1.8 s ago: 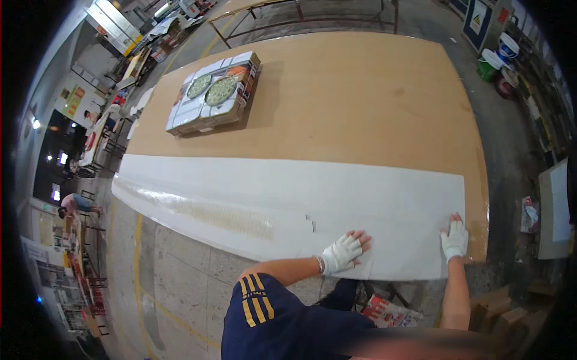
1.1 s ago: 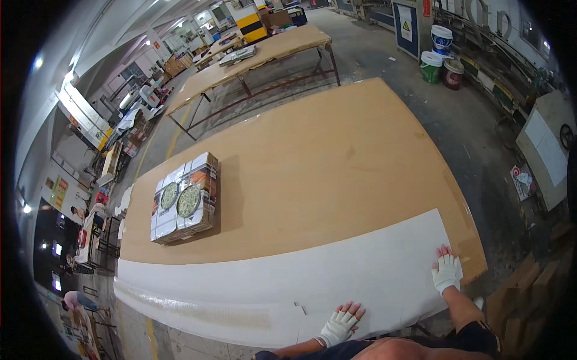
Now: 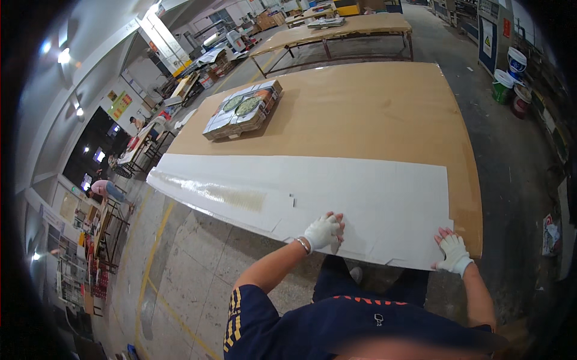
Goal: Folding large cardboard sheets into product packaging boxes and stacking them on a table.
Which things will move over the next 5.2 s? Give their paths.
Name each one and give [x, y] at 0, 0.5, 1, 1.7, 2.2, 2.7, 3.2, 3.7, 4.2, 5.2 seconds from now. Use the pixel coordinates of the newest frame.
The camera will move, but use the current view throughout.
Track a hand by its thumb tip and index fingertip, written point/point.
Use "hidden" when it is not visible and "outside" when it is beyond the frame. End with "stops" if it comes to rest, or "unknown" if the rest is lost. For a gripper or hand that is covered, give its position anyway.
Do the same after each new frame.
red and white cardboard box blank: [379, 220] [386, 220] [388, 210] [375, 207] [377, 205] [401, 198] [384, 190] [386, 194] [400, 201] [379, 196]
left hand: [339, 239]/[341, 227] [339, 236]/[339, 221] [352, 230]/[356, 219] [382, 231]/[382, 227] [410, 228]/[407, 209] [419, 214]/[416, 194] [397, 222]/[396, 205] [334, 229]/[333, 211] [337, 216]/[337, 214] [320, 230]/[323, 219]
right hand: [433, 262]/[438, 235] [451, 257]/[444, 245] [462, 236]/[454, 226] [454, 242]/[462, 224] [454, 215]/[463, 209] [425, 212]/[417, 206] [407, 211]/[405, 193] [436, 193]/[430, 173] [436, 212]/[432, 190] [395, 226]/[382, 208]

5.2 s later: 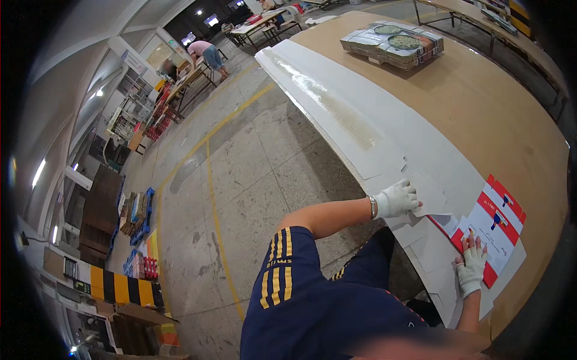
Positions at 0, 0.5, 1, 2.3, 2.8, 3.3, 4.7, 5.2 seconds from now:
red and white cardboard box blank: [473, 229] [480, 227] [490, 229] [491, 237] [490, 237] [489, 234] [458, 102] [441, 69]
left hand: [409, 212]/[418, 205] [423, 192]/[406, 169] [435, 192]/[436, 173] [444, 230]/[459, 218] [442, 230]/[456, 220] [458, 222]/[466, 205] [423, 189]/[427, 171] [418, 209]/[424, 194]

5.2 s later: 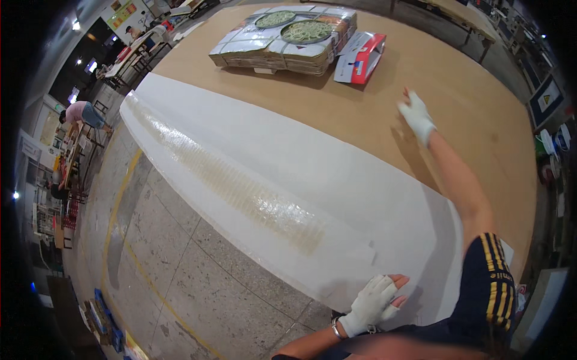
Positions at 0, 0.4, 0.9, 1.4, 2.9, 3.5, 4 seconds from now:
red and white cardboard box blank: [424, 265] [424, 265] [434, 260] [428, 248] [446, 220] [446, 233] [458, 234]
left hand: [404, 297]/[406, 276] [410, 305]/[420, 290] [405, 305]/[416, 289] [433, 289]/[432, 283] [448, 289]/[450, 278] [395, 282]/[399, 275] [408, 267]/[412, 257]
right hand: [398, 104]/[405, 89] [477, 321]/[487, 313] [486, 330]/[490, 320] [474, 313]/[485, 301] [464, 280]/[466, 270] [485, 288]/[490, 273] [478, 296]/[490, 277]

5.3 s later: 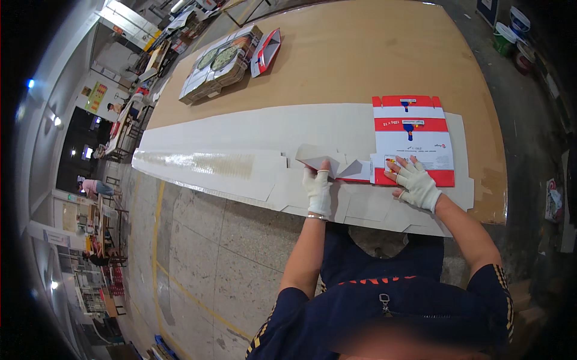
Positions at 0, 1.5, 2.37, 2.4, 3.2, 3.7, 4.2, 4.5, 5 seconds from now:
red and white cardboard box blank: [401, 148] [409, 145] [382, 130] [374, 124] [275, 59] [281, 53] stops
red and white cardboard box blank: hidden hidden [377, 191] [377, 191] [377, 191] [377, 191] [395, 177] [399, 172] [398, 168]
left hand: [327, 162]/[317, 157] [369, 186]/[369, 166] [378, 148]/[381, 140] [379, 145]/[381, 134] [343, 202]/[339, 176] [344, 193]/[345, 190] [356, 209]/[354, 182] [369, 200]/[373, 188] [402, 206]/[401, 198]
right hand: [396, 194]/[388, 172] [397, 190]/[388, 176] [412, 189]/[404, 183] [408, 184]/[398, 175] [292, 68]/[300, 57] [472, 224]/[479, 198] [488, 211]/[480, 195] [478, 212]/[475, 201] [465, 195]/[479, 175]

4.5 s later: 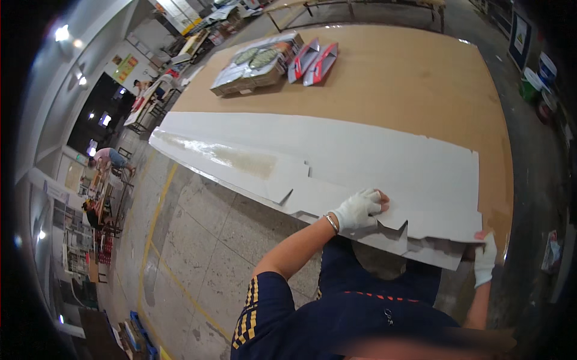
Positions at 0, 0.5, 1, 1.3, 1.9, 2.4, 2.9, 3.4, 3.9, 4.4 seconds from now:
red and white cardboard box blank: [410, 198] [409, 195] [414, 194] [432, 190] [394, 167] [419, 175] [429, 168] [419, 175] [415, 177] [421, 175]
left hand: [379, 219]/[384, 209] [408, 230]/[409, 222] [415, 225]/[415, 195] [423, 214]/[425, 188] [412, 220]/[407, 199] [351, 205]/[355, 204] [365, 192]/[368, 184] [346, 222]/[346, 186] [336, 189]/[322, 162] [358, 184]/[351, 163]
right hand: [478, 248]/[477, 237] [468, 230]/[484, 212] [472, 207]/[483, 193] [440, 222]/[444, 213] [430, 201]/[423, 182] [463, 205]/[455, 186] [457, 213]/[455, 190] [408, 222]/[403, 201] [407, 221]/[404, 199] [412, 213]/[404, 198]

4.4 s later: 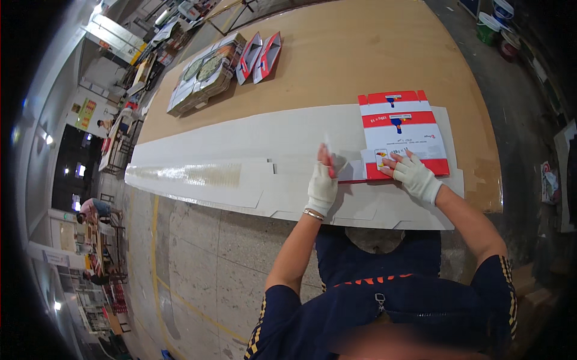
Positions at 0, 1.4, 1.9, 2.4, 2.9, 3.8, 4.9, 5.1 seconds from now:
red and white cardboard box blank: [397, 144] [394, 141] [340, 100] [289, 54] [278, 61] stops
red and white cardboard box blank: hidden hidden [369, 183] [369, 183] [369, 183] [390, 172] [397, 154] [403, 148]
left hand: [334, 168]/[322, 149] [363, 147]/[355, 137] [373, 147]/[362, 125] [344, 204]/[338, 177] [336, 200]/[335, 178] [354, 202]/[359, 186] [413, 173]/[400, 152] [418, 165]/[406, 146]
right hand: [396, 184]/[385, 170] [402, 186]/[396, 175] [393, 154]/[393, 139] [302, 60]/[306, 55] [446, 161]/[443, 140] [468, 196]/[467, 189] [445, 162]/[441, 158] [439, 170]/[426, 165]

